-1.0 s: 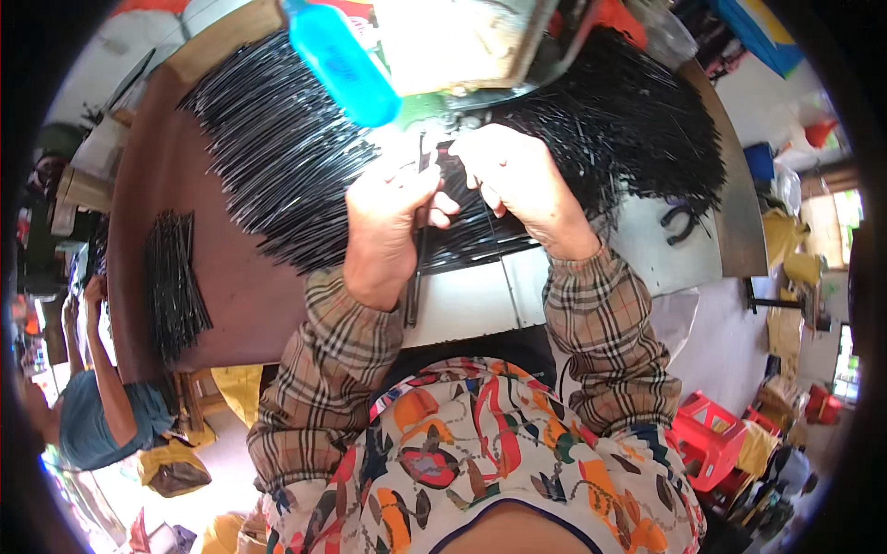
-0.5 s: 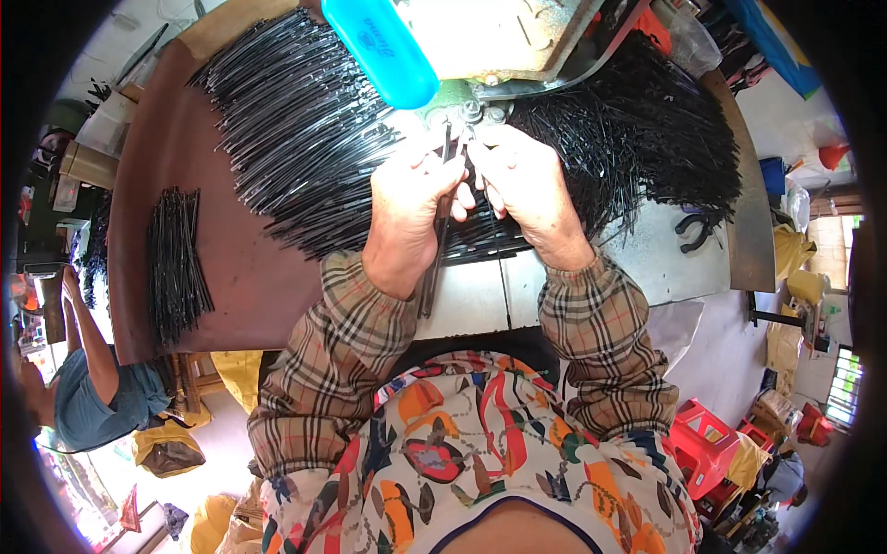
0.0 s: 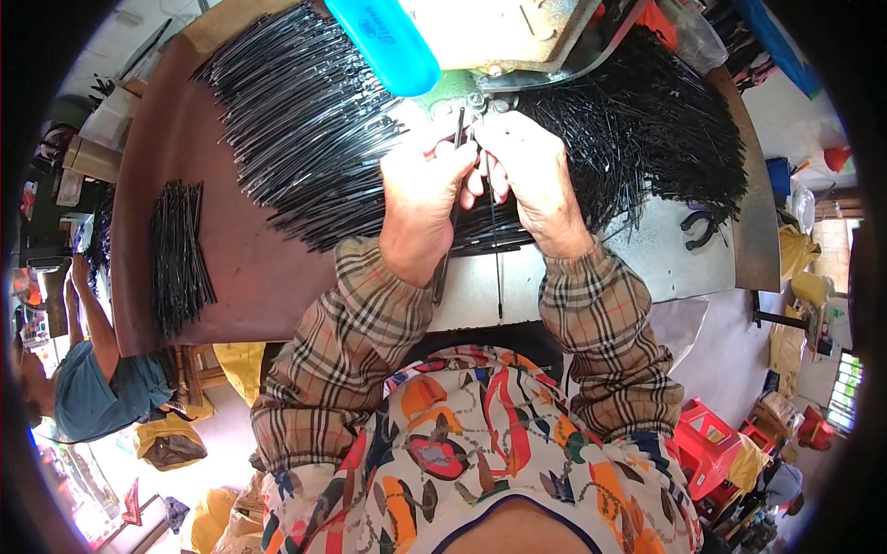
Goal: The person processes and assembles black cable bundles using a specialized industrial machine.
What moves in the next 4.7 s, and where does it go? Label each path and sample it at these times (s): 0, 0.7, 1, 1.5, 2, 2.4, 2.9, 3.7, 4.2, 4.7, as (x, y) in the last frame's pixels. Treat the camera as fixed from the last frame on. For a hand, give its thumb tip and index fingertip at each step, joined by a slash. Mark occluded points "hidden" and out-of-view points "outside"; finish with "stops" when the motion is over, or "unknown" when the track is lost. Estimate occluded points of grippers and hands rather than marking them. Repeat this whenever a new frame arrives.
black folding metal rib: (452, 212) (452, 195) (452, 195) (451, 198) (438, 208) (428, 206) (430, 194) (442, 186) (170, 258) (212, 252)
thin black metal rod: (493, 224) (501, 211) (502, 209) (504, 209) (509, 212) (483, 213) (469, 208) (466, 207) (170, 262) hidden
left hand: (479, 153)/(478, 136) (481, 128)/(489, 127) (482, 126)/(488, 120) (479, 127)/(487, 118) (456, 184)/(465, 194) (444, 204)/(451, 207) (460, 184)/(464, 188) (482, 177)/(481, 160) (173, 253)/(158, 225) (413, 281)/(413, 267)
right hand: (493, 137)/(478, 142) (499, 116)/(485, 121) (501, 113)/(487, 119) (501, 115)/(485, 120) (510, 142)/(478, 115) (500, 122)/(474, 122) (497, 117)/(478, 120) (493, 125)/(477, 127) (549, 207)/(547, 200) (518, 257)/(526, 252)

